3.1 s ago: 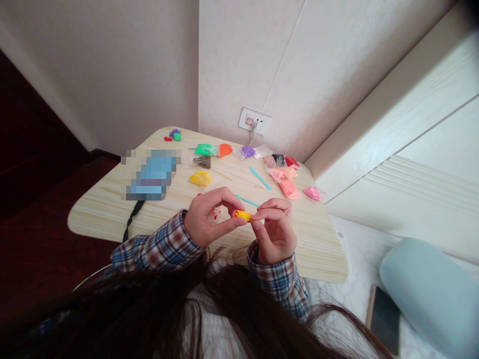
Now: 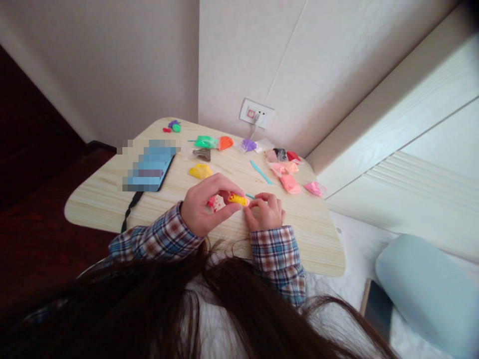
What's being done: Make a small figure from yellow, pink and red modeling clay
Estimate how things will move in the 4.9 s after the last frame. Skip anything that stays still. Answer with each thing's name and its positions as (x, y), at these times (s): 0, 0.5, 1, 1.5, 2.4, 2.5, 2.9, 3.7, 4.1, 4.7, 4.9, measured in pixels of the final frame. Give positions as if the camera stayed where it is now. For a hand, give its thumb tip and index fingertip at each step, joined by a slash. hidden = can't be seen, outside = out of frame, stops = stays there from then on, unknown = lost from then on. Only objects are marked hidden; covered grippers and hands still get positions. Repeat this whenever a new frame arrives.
yellow and pink clay figure: (238, 199) (240, 202) (243, 205) (243, 208) stops
left hand: (242, 206)/(243, 199) (245, 208)/(245, 201) (248, 212)/(247, 203) (250, 215)/(248, 205) (250, 217)/(249, 208) stops
right hand: (246, 206)/(249, 209) (259, 207)/(261, 205) (255, 212)/(256, 211) (253, 214)/(255, 213) (256, 215)/(261, 214) stops

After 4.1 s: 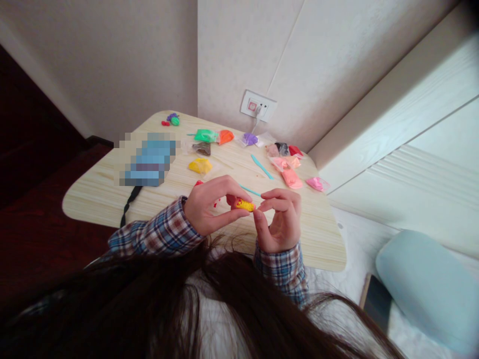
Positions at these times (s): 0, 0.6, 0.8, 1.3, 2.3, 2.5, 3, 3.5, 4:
yellow and pink clay figure: (245, 205) (245, 206) (245, 205) (246, 207) (244, 207) (245, 203) (244, 196) stops
left hand: (250, 211)/(250, 203) (250, 212)/(250, 203) (251, 212)/(251, 203) (252, 212)/(251, 203) (246, 214)/(251, 204) (245, 210)/(250, 198) (241, 200)/(245, 189) (243, 204)/(250, 186) (240, 201)/(244, 189)
right hand: (256, 209)/(259, 210) (256, 209)/(259, 210) (258, 209)/(260, 211) (255, 209)/(258, 209) (255, 211)/(253, 203) (254, 211)/(253, 202) (250, 208)/(251, 199) (247, 204)/(252, 190) (244, 205)/(249, 190)

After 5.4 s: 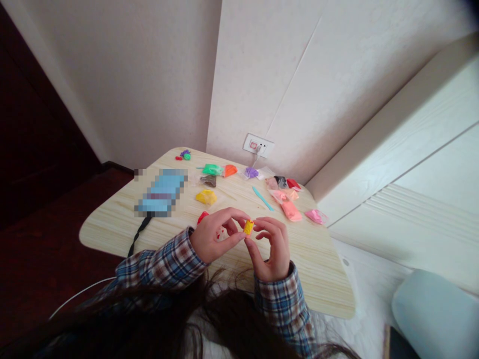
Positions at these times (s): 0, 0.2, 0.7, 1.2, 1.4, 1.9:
yellow and pink clay figure: (249, 227) (249, 226) (240, 231) stops
left hand: (245, 235)/(248, 220) (241, 229)/(244, 216) (223, 212)/(227, 208) (223, 219)/(229, 216) (225, 221)/(229, 217) (229, 224)/(233, 219)
right hand: (249, 239)/(253, 225) (249, 236)/(254, 223) (240, 235)/(245, 229) stops

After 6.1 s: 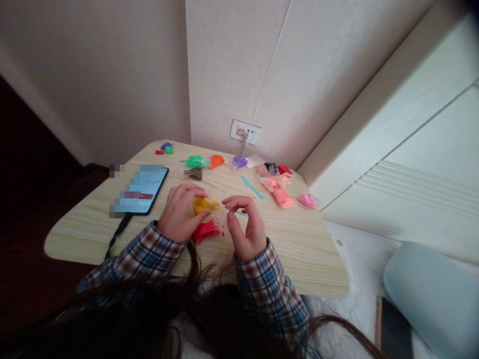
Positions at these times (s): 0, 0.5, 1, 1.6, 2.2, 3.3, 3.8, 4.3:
left hand: (208, 209)/(205, 199) (214, 213)/(215, 203) (210, 211)/(214, 204) (209, 209)/(212, 201) (216, 213)/(211, 202) (213, 213)/(214, 210) (205, 206)/(207, 205) (202, 204)/(208, 204)
right hand: (230, 214)/(228, 208) (235, 218)/(227, 211) (230, 217)/(228, 208) (227, 217)/(228, 205) (228, 218)/(226, 205) (227, 218)/(226, 213) (233, 216)/(232, 203) (250, 220)/(249, 221)

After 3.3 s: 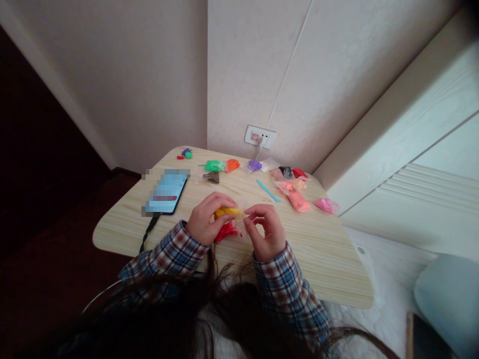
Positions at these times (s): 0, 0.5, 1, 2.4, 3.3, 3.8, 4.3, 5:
bag of yellow clay: (228, 212) (223, 208) (223, 208) (226, 209) (226, 211) (228, 207) (221, 204) (215, 204)
thin blue sculpting tool: (248, 211) (248, 211) (254, 218) (247, 213) (239, 218) (250, 212) (268, 208) (299, 201)
small lump of yellow clay: hidden hidden hidden hidden hidden (241, 204) (258, 197) (296, 192)
left hand: (234, 214)/(235, 211) (227, 207)/(228, 206) (224, 205)/(229, 205) (227, 213)/(232, 206) (229, 208)/(230, 221) (229, 205)/(229, 217) (223, 202)/(227, 212) (226, 205)/(223, 201)
right hand: (246, 219)/(246, 214) (252, 218)/(251, 205) (266, 222)/(265, 223) (259, 216)/(252, 223) (244, 217)/(238, 231) (257, 213)/(245, 224) (276, 209)/(261, 220) (302, 205)/(291, 205)

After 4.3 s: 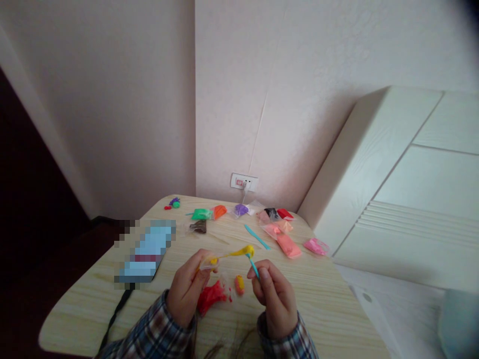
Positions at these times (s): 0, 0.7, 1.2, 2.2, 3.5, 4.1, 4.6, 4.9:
yellow and pink clay figure: (239, 285) (239, 285) (239, 285) (239, 285) (239, 285) (239, 285) (255, 275) (251, 277)
bag of yellow clay: (209, 263) (202, 263) (200, 264) (201, 267) (200, 269) (202, 256) (214, 261) (217, 260)
thin blue sculpting tool: (254, 267) (285, 254) (285, 250) (264, 255) (238, 277) (262, 268) stops
small lump of yellow clay: (247, 250) (284, 240) (282, 236) (256, 242) hidden (251, 273) stops
left hand: (210, 261)/(215, 272) (214, 264)/(211, 258) (214, 262)/(206, 258) (216, 265)/(210, 260) (224, 262)/(217, 262) (213, 260)/(208, 245) (217, 269)/(213, 240) (220, 272)/(223, 250)
right hand: (264, 267)/(251, 280) (290, 257)/(281, 256) (284, 257)/(275, 258) (266, 261)/(254, 265) (246, 280)/(234, 286) (276, 271)/(274, 260) (253, 275)/(253, 271) (265, 268)/(263, 265)

